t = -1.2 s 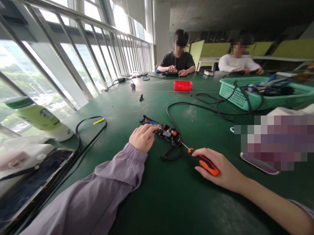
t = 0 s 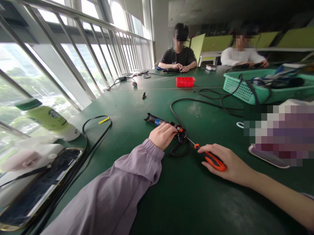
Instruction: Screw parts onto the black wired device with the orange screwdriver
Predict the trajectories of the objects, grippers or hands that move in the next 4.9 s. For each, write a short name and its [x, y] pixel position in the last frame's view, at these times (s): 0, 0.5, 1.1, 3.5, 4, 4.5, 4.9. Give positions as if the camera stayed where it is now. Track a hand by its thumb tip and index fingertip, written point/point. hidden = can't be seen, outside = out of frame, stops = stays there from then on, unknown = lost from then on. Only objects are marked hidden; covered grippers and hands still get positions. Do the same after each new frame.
orange and black screwdriver: [206, 154] [207, 154] [215, 154] [216, 141] [218, 149] [218, 148] [216, 151]
black wired device: [164, 126] [165, 125] [165, 131] [167, 133] [167, 133] [167, 133] [165, 130]
left hand: [175, 132]/[177, 133] [175, 133]/[175, 131] [180, 139]/[176, 124] unknown
right hand: [205, 163]/[199, 154] [206, 162]/[201, 154] [217, 161]/[214, 154] [217, 137]/[214, 142] [216, 149]/[214, 148] [217, 148]/[219, 142] [216, 153]/[216, 142]

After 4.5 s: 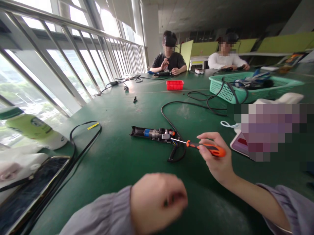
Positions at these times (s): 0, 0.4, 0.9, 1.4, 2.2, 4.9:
left hand: [172, 176]/[177, 180] [161, 139]/[160, 129] [162, 136]/[156, 128] [163, 140]/[159, 127] [163, 138]/[159, 127] unknown
right hand: [199, 146]/[200, 141] [198, 151]/[197, 141] [193, 147]/[195, 139] [199, 147]/[200, 136] [195, 150]/[199, 136] [192, 153]/[191, 145]

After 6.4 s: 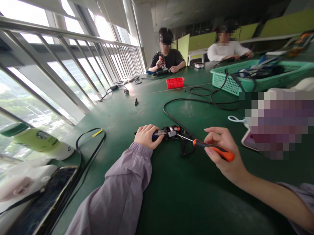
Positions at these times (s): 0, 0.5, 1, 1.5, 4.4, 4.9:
right hand: [204, 148]/[207, 135] [203, 147]/[205, 139] [202, 149]/[203, 140] [203, 149]/[207, 135] [199, 151]/[200, 142] [202, 147]/[203, 139]

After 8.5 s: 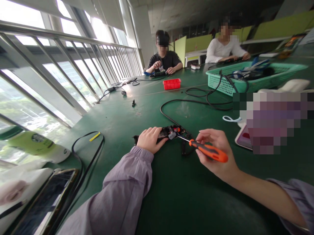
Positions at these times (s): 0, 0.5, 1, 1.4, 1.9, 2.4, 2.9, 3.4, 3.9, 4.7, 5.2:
orange and black screwdriver: [202, 148] [189, 165] [188, 179] [187, 177] [188, 162] [195, 139] [189, 142] [188, 142] [188, 143] [189, 143] [191, 141]
black wired device: [158, 135] [156, 135] [126, 144] [86, 154] [86, 153] [160, 137] [159, 130] stops
left hand: [167, 138]/[162, 131] [165, 138]/[159, 131] [134, 144]/[128, 137] [100, 149]/[91, 142] [99, 150]/[94, 141] [162, 139]/[163, 129] [163, 132]/[165, 122] [130, 138]/[136, 131] [118, 150]/[122, 147] [142, 150]/[143, 151] [172, 139]/[173, 140]
right hand: [197, 151]/[201, 135] [189, 168]/[184, 168] [188, 187]/[184, 186] [189, 187]/[182, 185] [188, 171]/[180, 166] [190, 150]/[188, 136] [187, 155]/[181, 142] [189, 155]/[181, 142] [189, 156]/[181, 143] [190, 155]/[181, 145] [191, 152]/[184, 142]

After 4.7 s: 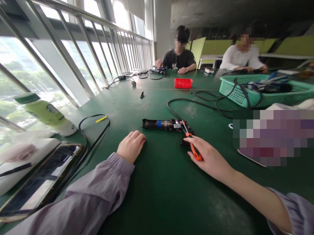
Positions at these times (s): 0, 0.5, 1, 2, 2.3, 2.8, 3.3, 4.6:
left hand: [145, 139]/[145, 141] [175, 135]/[176, 137] [171, 126]/[175, 126] [174, 130]/[175, 129] [172, 137]/[173, 139] [174, 135]/[177, 134] [180, 128]/[179, 129] [177, 128]/[178, 130]

